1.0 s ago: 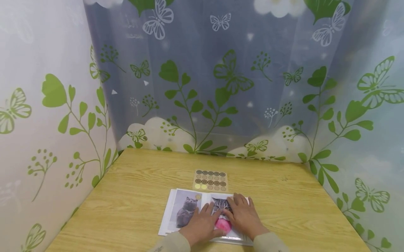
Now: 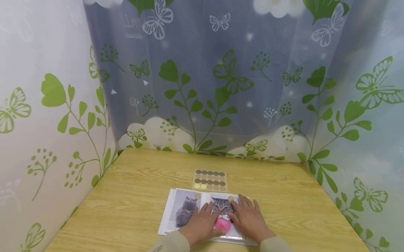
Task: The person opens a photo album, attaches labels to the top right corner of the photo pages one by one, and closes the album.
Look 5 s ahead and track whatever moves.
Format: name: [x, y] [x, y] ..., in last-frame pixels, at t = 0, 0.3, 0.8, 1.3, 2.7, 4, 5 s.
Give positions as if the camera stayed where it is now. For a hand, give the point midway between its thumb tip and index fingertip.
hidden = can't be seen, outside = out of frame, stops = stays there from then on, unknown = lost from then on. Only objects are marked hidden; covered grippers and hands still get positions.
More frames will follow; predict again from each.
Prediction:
right hand: [228, 202] [229, 201] [227, 198] [224, 198] [234, 204] [238, 206] [236, 203]

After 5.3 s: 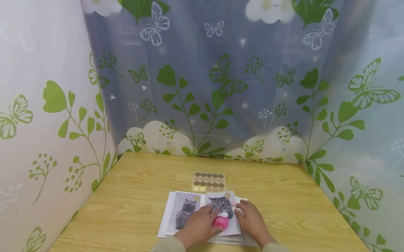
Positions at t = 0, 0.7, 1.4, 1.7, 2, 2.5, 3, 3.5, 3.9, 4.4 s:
left hand: [219, 216] [228, 220] [224, 214] [219, 214] [212, 215] [198, 209] [182, 209] [174, 214] [172, 218] [170, 221]

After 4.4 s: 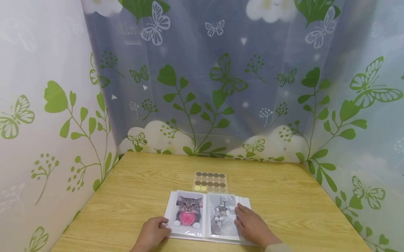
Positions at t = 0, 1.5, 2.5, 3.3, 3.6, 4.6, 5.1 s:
left hand: [171, 221] [184, 185] [196, 181] [197, 186] [198, 185] [203, 179] [203, 179]
right hand: [234, 210] [234, 193] [226, 187] [225, 188] stops

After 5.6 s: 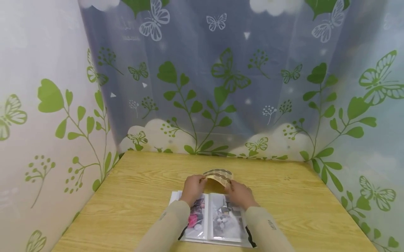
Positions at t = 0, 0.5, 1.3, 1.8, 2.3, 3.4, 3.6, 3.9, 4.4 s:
left hand: [207, 175] [205, 180] [197, 178] [197, 179] [203, 180] [208, 183] [209, 184] [211, 187] [213, 189]
right hand: [227, 180] [231, 177] [232, 179] [233, 180] [236, 179] [224, 181] [217, 185] [214, 188] [214, 190]

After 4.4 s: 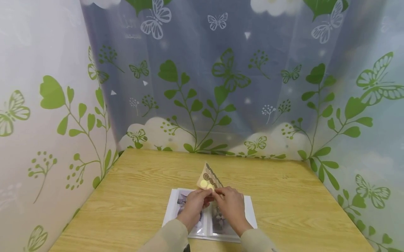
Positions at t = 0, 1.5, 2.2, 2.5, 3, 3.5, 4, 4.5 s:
sheet of round stickers: [210, 179] [210, 179] [211, 181] [207, 183] [197, 178] [203, 176] stops
round tan sticker: [214, 190] [216, 190] [223, 189] [225, 190] [228, 189] [227, 192] [224, 191] [221, 191]
left hand: [213, 187] [212, 188] [210, 186] [206, 185] [196, 176] [195, 179] [199, 185] [198, 203]
right hand: [213, 188] [216, 187] [224, 185] [228, 185] [230, 186] [229, 188] [226, 187] [223, 187]

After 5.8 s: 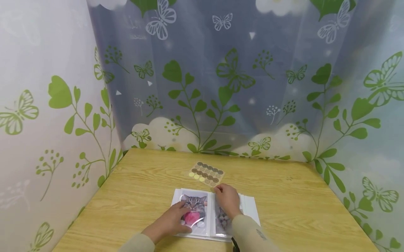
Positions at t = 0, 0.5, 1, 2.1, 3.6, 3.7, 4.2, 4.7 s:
round tan sticker: [213, 190] [210, 190] [208, 191] [204, 196] hidden hidden hidden hidden
right hand: [215, 185] [212, 186] [208, 186] [203, 195] [199, 197] [198, 197] [197, 198] [195, 201]

